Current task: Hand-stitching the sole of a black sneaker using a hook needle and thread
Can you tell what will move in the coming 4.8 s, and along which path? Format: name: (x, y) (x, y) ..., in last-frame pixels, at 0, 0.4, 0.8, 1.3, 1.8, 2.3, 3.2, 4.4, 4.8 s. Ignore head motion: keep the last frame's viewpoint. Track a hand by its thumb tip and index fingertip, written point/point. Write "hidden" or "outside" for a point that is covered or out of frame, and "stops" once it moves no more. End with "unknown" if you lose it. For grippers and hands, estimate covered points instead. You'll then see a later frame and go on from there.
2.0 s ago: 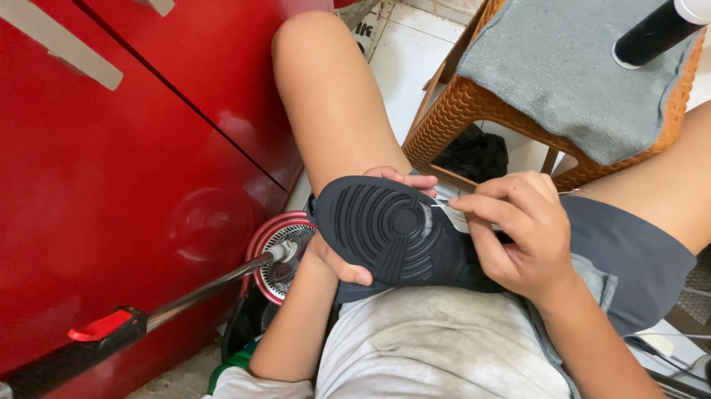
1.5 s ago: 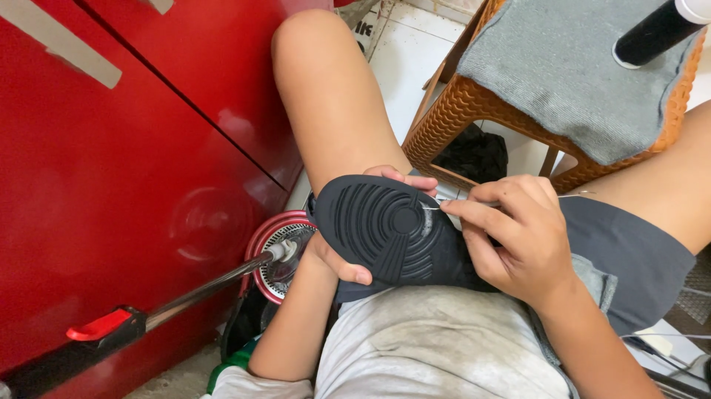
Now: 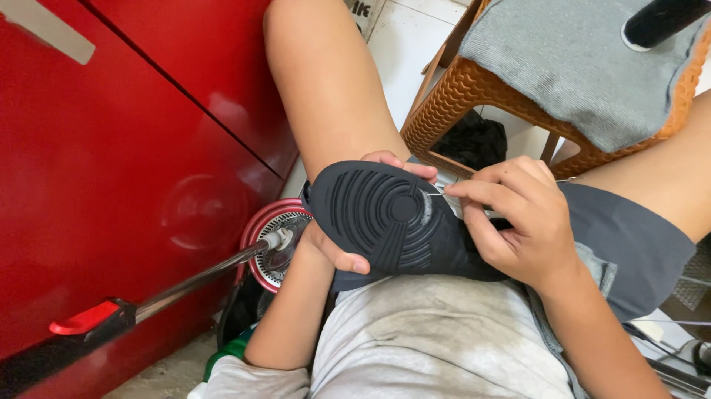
left hand: (360, 270)/(397, 168) (361, 268)/(397, 167) (361, 269)/(398, 167) (359, 267)/(396, 165) (353, 263)/(391, 165) (351, 263)/(389, 165) (347, 260)/(387, 164) (337, 258)/(378, 165) (332, 259)/(375, 167)

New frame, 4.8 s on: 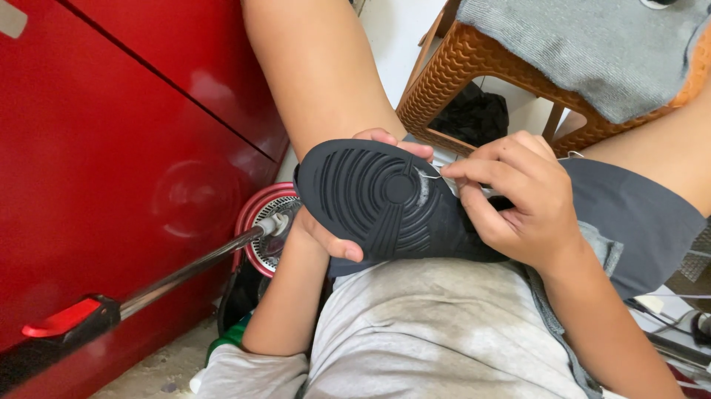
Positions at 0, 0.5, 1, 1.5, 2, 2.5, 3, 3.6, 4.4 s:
black sneaker with white midsole: (419, 206) (401, 199) (401, 171) (457, 234) (448, 235) (437, 240) (452, 241) (447, 239) (455, 242)
metal hook needle tool: (501, 166) (508, 178) (629, 229) (677, 270) (692, 275) (668, 262) (662, 260) (698, 289) (693, 262)
left hand: (322, 248)/(365, 148) (323, 219)/(373, 122) (381, 58)/(432, 78) (561, 155)/(542, 195) (496, 140)/(547, 176) (424, 165)/(499, 190) (442, 172)/(520, 171) (433, 170)/(513, 167) (453, 171)/(523, 172)
right hand: (467, 170)/(449, 173) (473, 178)/(454, 186) (586, 212)/(579, 208) (632, 253)/(640, 228) (649, 253)/(630, 244) (635, 243)/(617, 240) (632, 244)/(614, 241) (648, 266)/(642, 262) (626, 246)/(608, 243)

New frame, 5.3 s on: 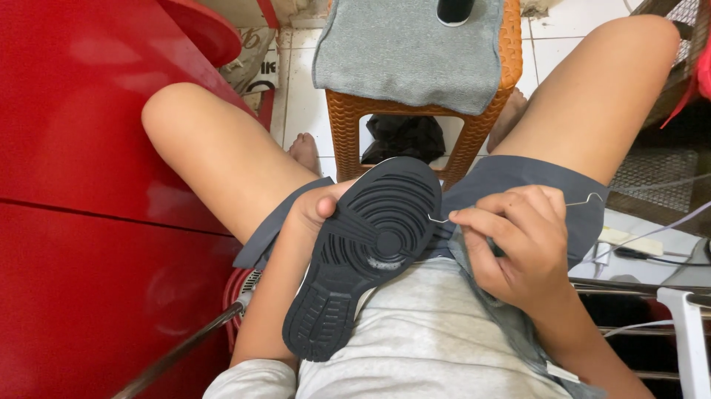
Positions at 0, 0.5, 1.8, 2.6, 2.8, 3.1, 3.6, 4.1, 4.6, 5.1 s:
black sneaker with white midsole: (360, 258) (361, 258) (360, 257) (363, 252) (365, 253) (366, 253) (367, 252) (373, 252) stops
metal hook needle tool: (515, 212) (521, 216) (513, 208) (553, 185) (556, 185) (557, 184) (555, 182) (480, 222) (461, 218) (466, 212)
left hand: (326, 202)/(408, 180) (327, 203)/(406, 181) (334, 210)/(408, 176) (352, 166)/(389, 182) (357, 168)/(393, 187) (360, 166)/(395, 187) (362, 165)/(394, 186) (371, 168)/(402, 191) (375, 169)/(407, 197) (380, 171)/(413, 190)
right hand: (471, 215)/(454, 219) (476, 217)/(451, 217) (470, 217)/(461, 216) (519, 177)/(507, 175) (520, 177)/(509, 175) (520, 176)/(510, 175) (519, 176)/(506, 175) (444, 243)/(423, 247) (422, 243)/(401, 242) (425, 238)/(402, 234)

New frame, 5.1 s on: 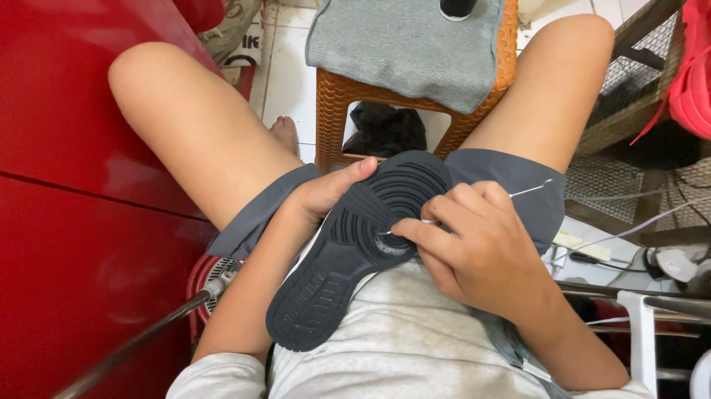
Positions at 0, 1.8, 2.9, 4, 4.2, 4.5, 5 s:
black sneaker with white midsole: (358, 248) (349, 246) (478, 211) (423, 225) (395, 239) (387, 236) (389, 243)
metal hook needle tool: (464, 207) hidden hidden hidden (564, 202) (522, 214) (515, 199)
left hand: (374, 160)/(403, 183) (373, 160)/(401, 180) (561, 23)/(603, 40) (476, 114)/(498, 148) (438, 140)/(460, 172) (420, 137)/(445, 178) (428, 143)/(453, 190)

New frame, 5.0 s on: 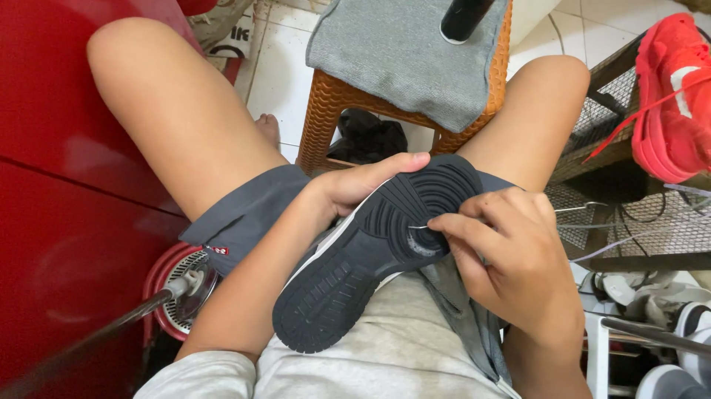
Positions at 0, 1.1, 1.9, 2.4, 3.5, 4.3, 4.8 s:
metal hook needle tool: (505, 217) (509, 221) (514, 222) (521, 226) (516, 225) (508, 227) (509, 226)

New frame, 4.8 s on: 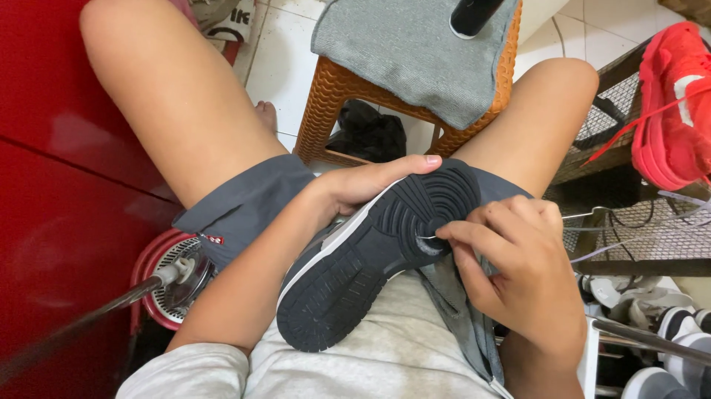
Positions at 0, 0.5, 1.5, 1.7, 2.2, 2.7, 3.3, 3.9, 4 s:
black sneaker with white midsole: (375, 254) (375, 252) (373, 252) (374, 252) (374, 254) (374, 254) (384, 33) (335, 120) (318, 152)
metal hook needle tool: (513, 226) (514, 232) (508, 230) (509, 229) (514, 221) (512, 224) (564, 132) (483, 56) (488, 61)
left hand: (436, 159)/(447, 205) (434, 157)/(451, 199) (432, 159)/(446, 202) (433, 159)/(448, 202) (435, 163)/(450, 200) (434, 163)/(448, 197) outside (291, 7)/(339, 9) (295, 44)/(343, 47)
right hand: (458, 237)/(441, 233) (461, 246)/(444, 246) (459, 240)/(441, 237) (458, 240)/(440, 237) (465, 229)/(447, 226) (462, 234)/(443, 233) (542, 126)/(533, 115) (472, 76)/(475, 60) (481, 133)/(479, 133)

